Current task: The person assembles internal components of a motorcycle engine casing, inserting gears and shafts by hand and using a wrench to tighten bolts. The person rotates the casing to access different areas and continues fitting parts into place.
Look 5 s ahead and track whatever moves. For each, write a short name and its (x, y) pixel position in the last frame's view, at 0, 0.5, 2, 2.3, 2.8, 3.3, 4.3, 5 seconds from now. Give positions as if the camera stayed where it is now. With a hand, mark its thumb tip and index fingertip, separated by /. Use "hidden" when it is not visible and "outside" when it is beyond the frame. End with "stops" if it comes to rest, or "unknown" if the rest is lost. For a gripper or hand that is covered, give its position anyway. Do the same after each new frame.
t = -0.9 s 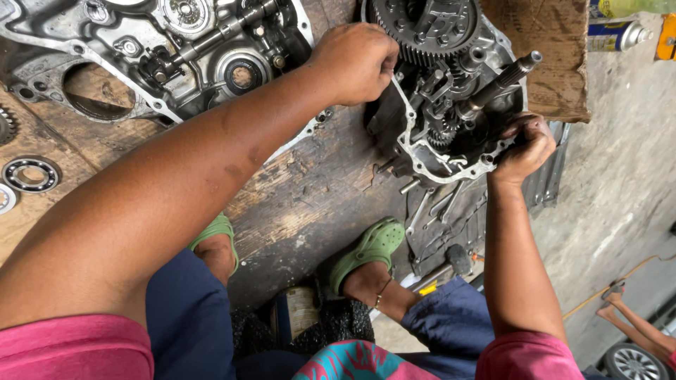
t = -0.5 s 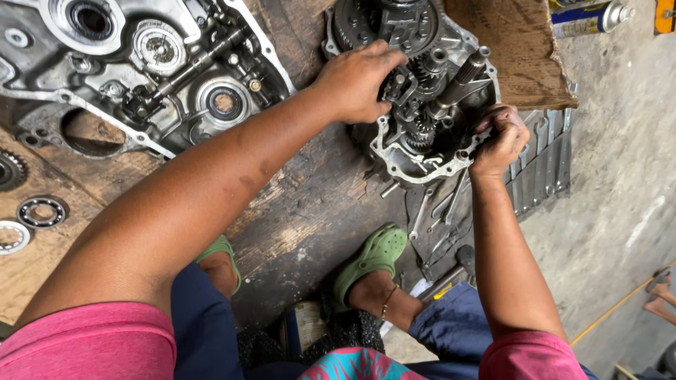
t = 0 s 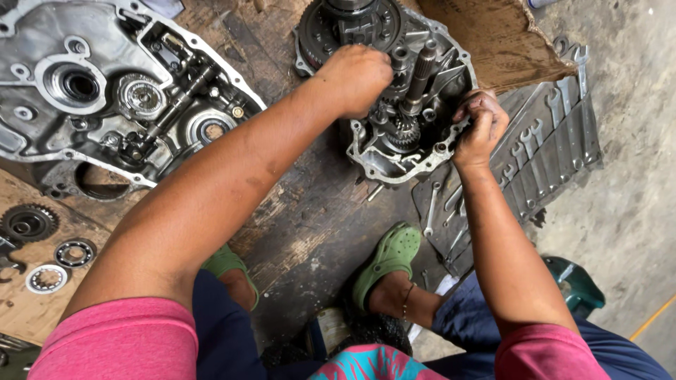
dark metal shift fork assembly: (384, 110) (381, 110) (375, 107) (375, 108) (388, 93) (366, 115) (360, 126) (381, 117)
left hand: (363, 93)/(374, 87) (358, 102)/(371, 87) (352, 108)/(371, 83) (355, 108)/(372, 81) (374, 79)/(380, 67) (349, 98)/(351, 93) (353, 107)/(347, 104) (353, 111)/(368, 86)
right hand: (479, 103)/(469, 111) (475, 105)/(465, 116) (467, 117)/(459, 127) (468, 117)/(461, 127) (479, 93)/(470, 106) (466, 93)/(469, 97) (452, 155)/(435, 147) (412, 143)/(419, 139)

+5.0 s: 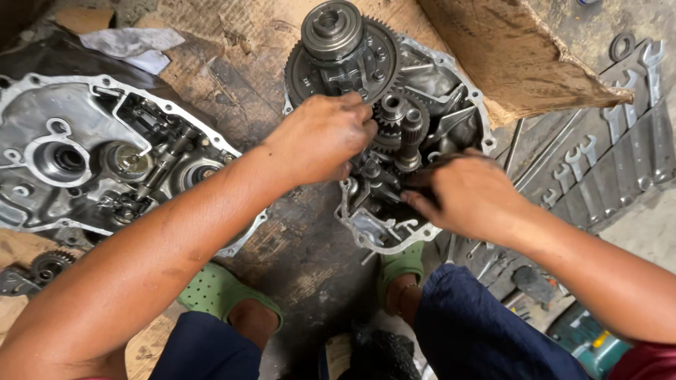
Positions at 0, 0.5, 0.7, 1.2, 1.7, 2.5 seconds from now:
dark metal shift fork assembly: (372, 171) (363, 158) (362, 160) (358, 153) (356, 149) (371, 137)
left hand: (341, 164)/(355, 138) (339, 162)/(342, 109) (342, 164)/(329, 119) (349, 172)/(321, 165) (360, 197)/(350, 197) (378, 180)/(367, 185)
right hand: (408, 199)/(420, 190) (397, 199)/(413, 196) (393, 193)/(420, 191) (364, 180)/(391, 172) (362, 177)/(394, 182) (375, 163)/(409, 169)

